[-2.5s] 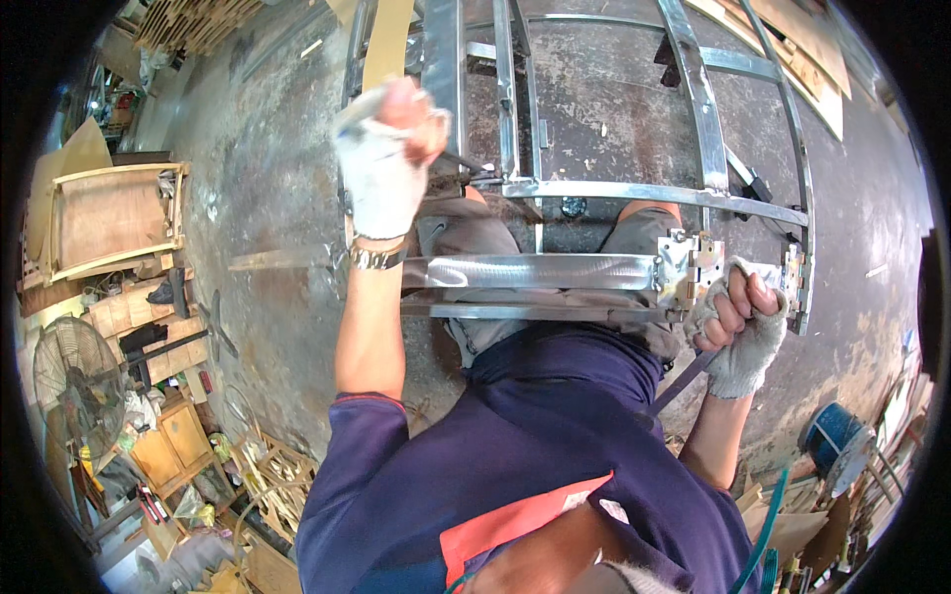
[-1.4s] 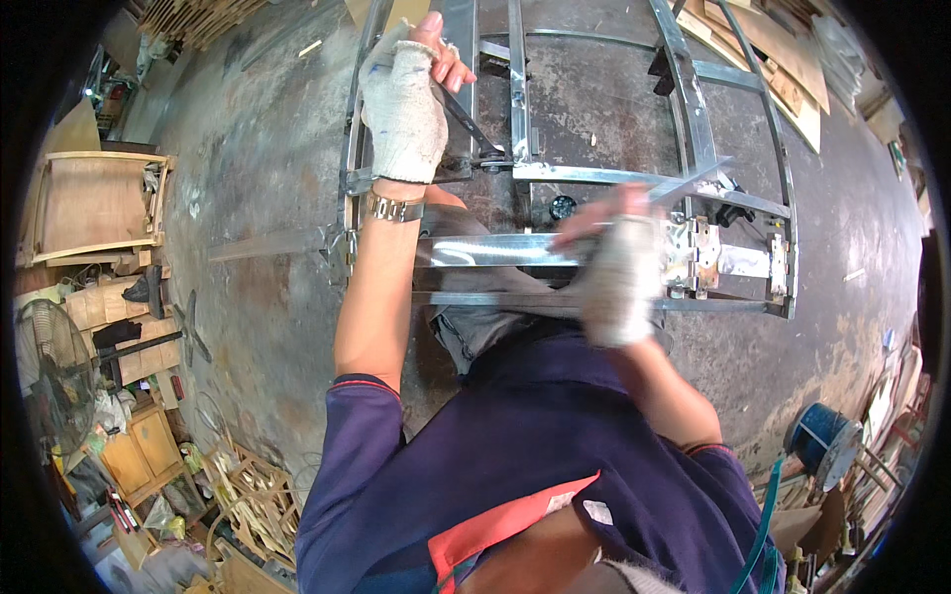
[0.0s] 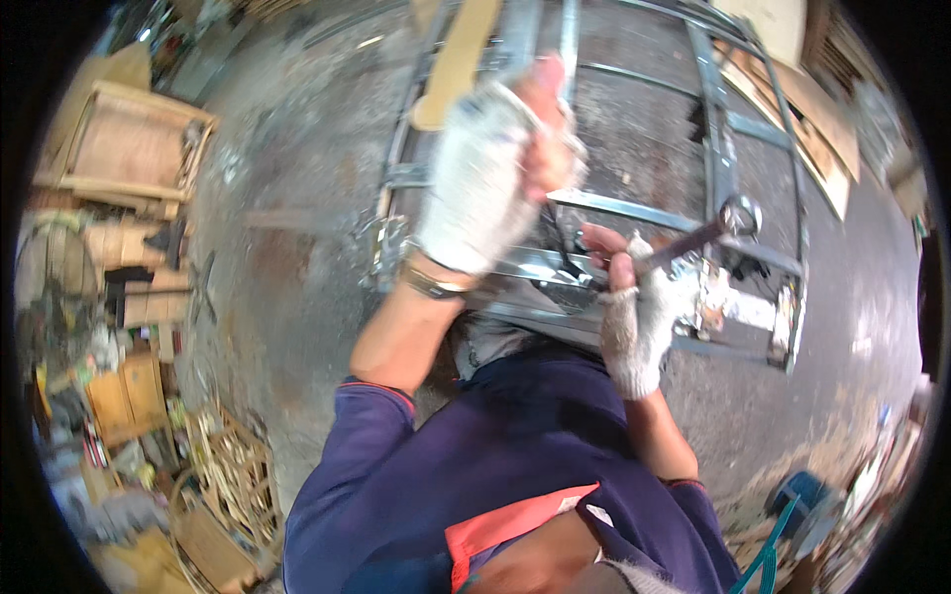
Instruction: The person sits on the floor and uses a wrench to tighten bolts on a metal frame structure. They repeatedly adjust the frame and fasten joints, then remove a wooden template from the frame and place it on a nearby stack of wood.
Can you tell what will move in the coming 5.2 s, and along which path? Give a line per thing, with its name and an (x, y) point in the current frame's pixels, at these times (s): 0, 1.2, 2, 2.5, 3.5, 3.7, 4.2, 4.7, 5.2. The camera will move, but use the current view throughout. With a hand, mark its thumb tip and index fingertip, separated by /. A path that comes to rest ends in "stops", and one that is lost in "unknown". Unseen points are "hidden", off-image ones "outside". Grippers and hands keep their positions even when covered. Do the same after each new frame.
long brownish combination wrench: (681, 247) (667, 232) (636, 227) (623, 227) (613, 287) (616, 293) (601, 256) (582, 212) (578, 199)
dark combination wrench: (554, 230) (639, 238) (611, 231) (605, 229) (593, 286) (598, 291) (584, 256) (566, 221) (566, 212)
tan L-shaped template with rounded end: (458, 56) (458, 56) (458, 56) (458, 56) (458, 56) (458, 56) (458, 56) (418, 4) (282, 22)
tan curved template with pinkish back: (423, 15) (423, 15) (423, 15) (423, 15) outside outside outside (362, 58) (288, 82)
left hand: (529, 60)/(542, 121) (259, 198)/(273, 209) (282, 216)/(294, 216) (436, 81)/(421, 68) (428, 3)/(419, 3) outside (499, 36)/(480, 5) outside outside
right hand: (613, 255)/(596, 234) (627, 237)/(614, 250) (603, 241)/(588, 259) (597, 242)/(584, 257) (578, 290)/(580, 297) (577, 292)/(580, 299) (569, 273)/(570, 266) (564, 243)/(564, 235) (562, 236)/(561, 229)

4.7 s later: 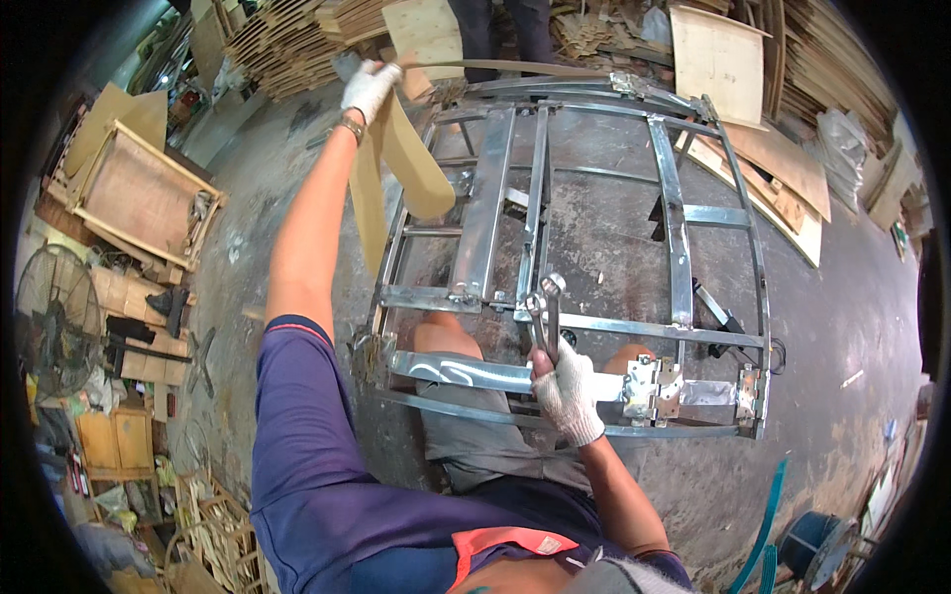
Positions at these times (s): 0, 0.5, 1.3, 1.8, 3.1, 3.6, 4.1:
long brownish combination wrench: (553, 324) (548, 314) (564, 309) (606, 317) hidden hidden hidden
dark combination wrench: (539, 333) (538, 326) (555, 323) (596, 329) hidden hidden hidden
tan L-shaped template with rounded end: (409, 148) (301, 150) (207, 225) (214, 357) (82, 390) (48, 307) (74, 251)
tan curved template with pinkish back: (367, 171) (303, 191) (202, 316) (231, 405) hidden hidden hidden
left hand: (403, 69)/(390, 65) (226, 53)/(234, 59) (99, 102)/(103, 100) (72, 310)/(76, 308) unknown
right hand: (537, 353)/(538, 345) (534, 348)/(534, 341) (553, 343)/(552, 336) (578, 346)/(585, 360) (515, 525)/(552, 506) (429, 453)/(466, 444) (269, 347)/(288, 356)

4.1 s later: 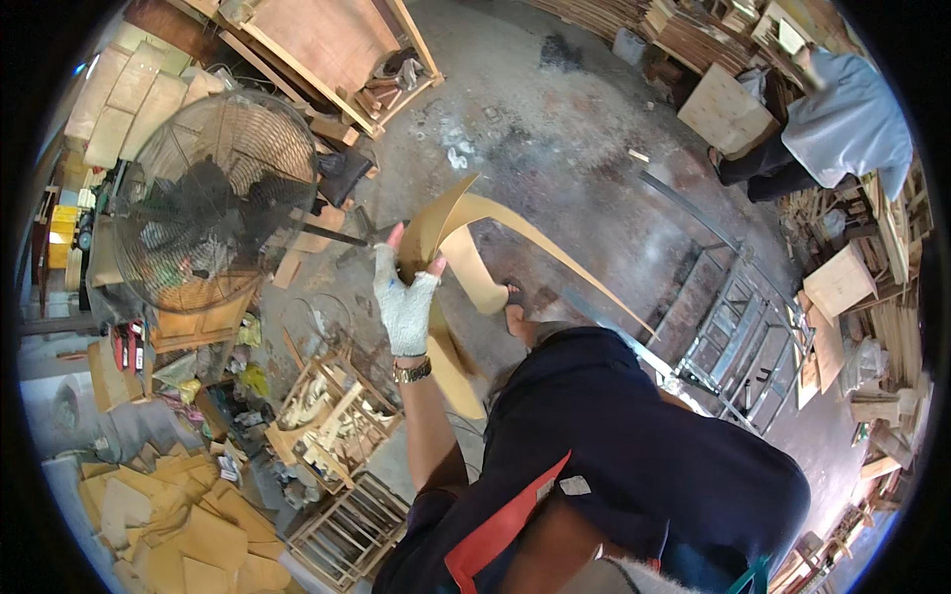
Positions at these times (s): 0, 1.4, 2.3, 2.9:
tan L-shaped template with rounded end: (461, 211) outside outside outside
tan curved template with pinkish back: (435, 304) outside outside outside
left hand: (442, 260)/(403, 225) outside outside outside
right hand: (618, 358)/(624, 365) (575, 132)/(574, 139) (624, 31)/(621, 38) (589, 29)/(585, 39)

